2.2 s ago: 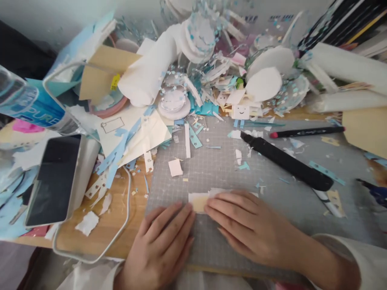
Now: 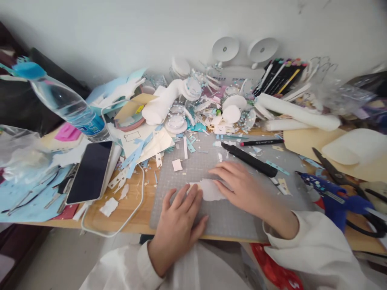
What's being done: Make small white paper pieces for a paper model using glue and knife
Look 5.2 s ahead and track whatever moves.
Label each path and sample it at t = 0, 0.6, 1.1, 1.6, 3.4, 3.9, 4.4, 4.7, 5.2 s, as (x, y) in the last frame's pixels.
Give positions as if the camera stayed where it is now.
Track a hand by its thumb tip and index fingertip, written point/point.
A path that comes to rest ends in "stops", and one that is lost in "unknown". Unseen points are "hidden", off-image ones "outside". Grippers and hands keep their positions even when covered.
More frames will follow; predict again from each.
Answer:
black utility knife: (250, 160) (245, 152) (250, 233) (217, 240) hidden hidden (308, 215) (291, 213) (257, 210)
left hand: (206, 214)/(204, 193) (203, 218)/(202, 189) (196, 220)/(205, 199) (213, 225)/(212, 216) (195, 214)/(200, 198) (193, 213)/(198, 199) (192, 212)/(197, 197) (194, 210)/(198, 195) (195, 209)/(199, 191)
right hand: (218, 179)/(213, 175) (248, 158)/(245, 148) (247, 226)/(232, 214) (221, 247)/(206, 222) unknown

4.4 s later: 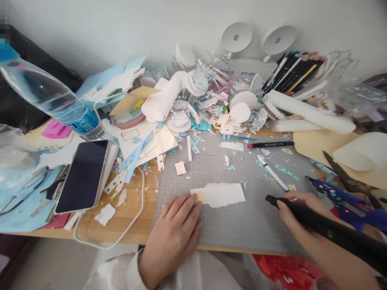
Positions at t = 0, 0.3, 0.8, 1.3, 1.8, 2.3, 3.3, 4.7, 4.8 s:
black utility knife: (330, 230) (315, 230) (275, 226) (248, 222) (237, 220) (232, 226) (237, 224) (256, 185) (261, 184)
small tan paper square: (200, 197) (200, 197) (200, 197) hidden hidden hidden hidden (199, 204) (198, 209)
left hand: (198, 221)/(203, 205) (200, 220)/(204, 202) (202, 219)/(206, 198) (204, 197)/(212, 188) (203, 199)/(210, 185) (207, 195)/(209, 185) (205, 194)/(209, 186) (192, 210)/(199, 201) (190, 213)/(198, 206)
right hand: (283, 202)/(286, 200) (270, 201)/(265, 194) (225, 189)/(229, 186) (219, 197)/(222, 188) (216, 197)/(217, 191) (215, 199)/(217, 208) (220, 203)/(220, 202) (269, 173)/(247, 160) (277, 191)/(252, 174)

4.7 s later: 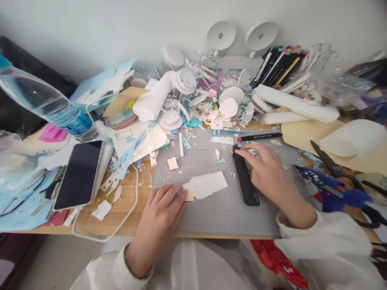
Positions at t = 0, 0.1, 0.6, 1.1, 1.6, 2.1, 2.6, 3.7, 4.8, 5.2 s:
white paper strip: (207, 185) (206, 190) (200, 195) (197, 198) (194, 197) (208, 207) (203, 201) (199, 198) (203, 201) (204, 202)
small tan paper square: (189, 196) (188, 200) (181, 206) (215, 193) (210, 188) (206, 194) (202, 190) (207, 188) (208, 193) (207, 197)
left hand: (182, 201)/(190, 194) (181, 205)/(189, 198) (174, 207)/(177, 210) (209, 193)/(213, 196) (206, 190)/(211, 187) (208, 195)/(200, 193) (203, 194)/(199, 202) (201, 190)/(198, 193) (203, 193)/(201, 203) (202, 194)/(200, 205)
right hand: (255, 164)/(235, 153) (261, 179)/(238, 165) (218, 220)/(204, 202) (234, 209)/(225, 197) (221, 193)/(215, 189) (209, 193)/(211, 200) (203, 188)/(205, 192) (206, 188)/(216, 189) (206, 193)/(213, 190) (205, 197)/(209, 194)

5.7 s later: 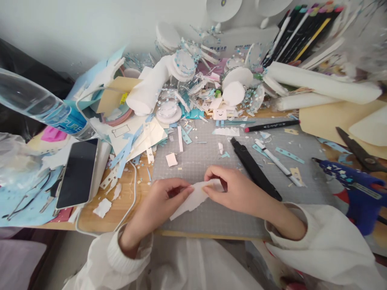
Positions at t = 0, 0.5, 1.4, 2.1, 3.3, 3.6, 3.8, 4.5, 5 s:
white paper strip: (195, 198) (195, 199) (196, 197) (195, 199) (197, 196) (197, 199) (199, 198) (204, 199) (206, 203)
left hand: (194, 188)/(196, 197) (193, 188)/(198, 192) (194, 188)/(197, 192) (192, 189)/(193, 197) (193, 197)/(195, 205) (193, 193)/(193, 203) (194, 192)/(193, 202) (195, 202)/(193, 211) (196, 197)/(196, 207)
right hand: (207, 189)/(209, 187) (201, 187)/(200, 186) (200, 187)/(202, 192) (198, 190)/(202, 195) (199, 195)/(202, 198) (201, 196)/(203, 204) (202, 194)/(203, 199) (201, 203)/(201, 204) (200, 202)/(203, 208)

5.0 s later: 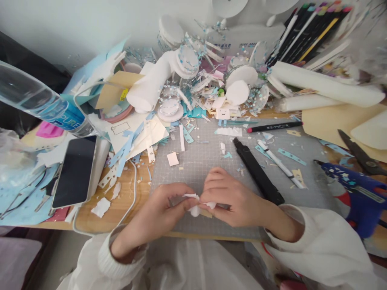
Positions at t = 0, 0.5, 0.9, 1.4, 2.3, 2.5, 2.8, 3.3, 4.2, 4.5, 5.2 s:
white paper strip: (209, 205) (212, 202) (215, 205) (217, 195) (209, 201) (206, 196) (207, 206) (181, 214) (200, 204) stops
small tan paper square: (206, 212) (207, 212) (208, 212) (208, 213) (208, 213) (208, 213) (208, 213) (208, 213) (232, 236) (205, 214) (199, 199)
small torn white paper scrap: hidden (187, 211) (186, 209) (175, 184) (198, 140) stops
left hand: (199, 199)/(198, 208) (201, 203)/(193, 213) (200, 202)/(190, 213) (182, 174)/(181, 181) (202, 188)/(202, 193) (204, 190)/(204, 193) (205, 191)/(205, 200) (178, 197)/(180, 205) (188, 199)/(199, 188) (189, 227)/(197, 209) (187, 220)/(197, 207)
right hand: (202, 203)/(205, 209) (204, 202)/(206, 207) (202, 204)/(207, 208) (215, 192)/(215, 197) (211, 180)/(210, 179) (208, 183)/(212, 188) (208, 183)/(212, 189) (215, 168)/(211, 173) (244, 235)/(233, 235) (214, 208)/(210, 210) (208, 196)/(203, 198)

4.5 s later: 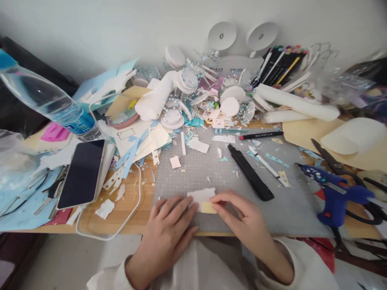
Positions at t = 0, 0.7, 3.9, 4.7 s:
small tan paper square: (208, 208) (202, 197) (187, 210) (186, 209)
blue hot glue gun: (334, 192) (334, 192) (264, 228) (269, 235)
left hand: (193, 223)/(199, 206) (191, 217)/(199, 204) (193, 235)/(191, 201) (191, 234)/(191, 200)
right hand: (215, 203)/(212, 204) (208, 194)/(204, 196) (243, 226)/(243, 220) (241, 226)/(248, 228)

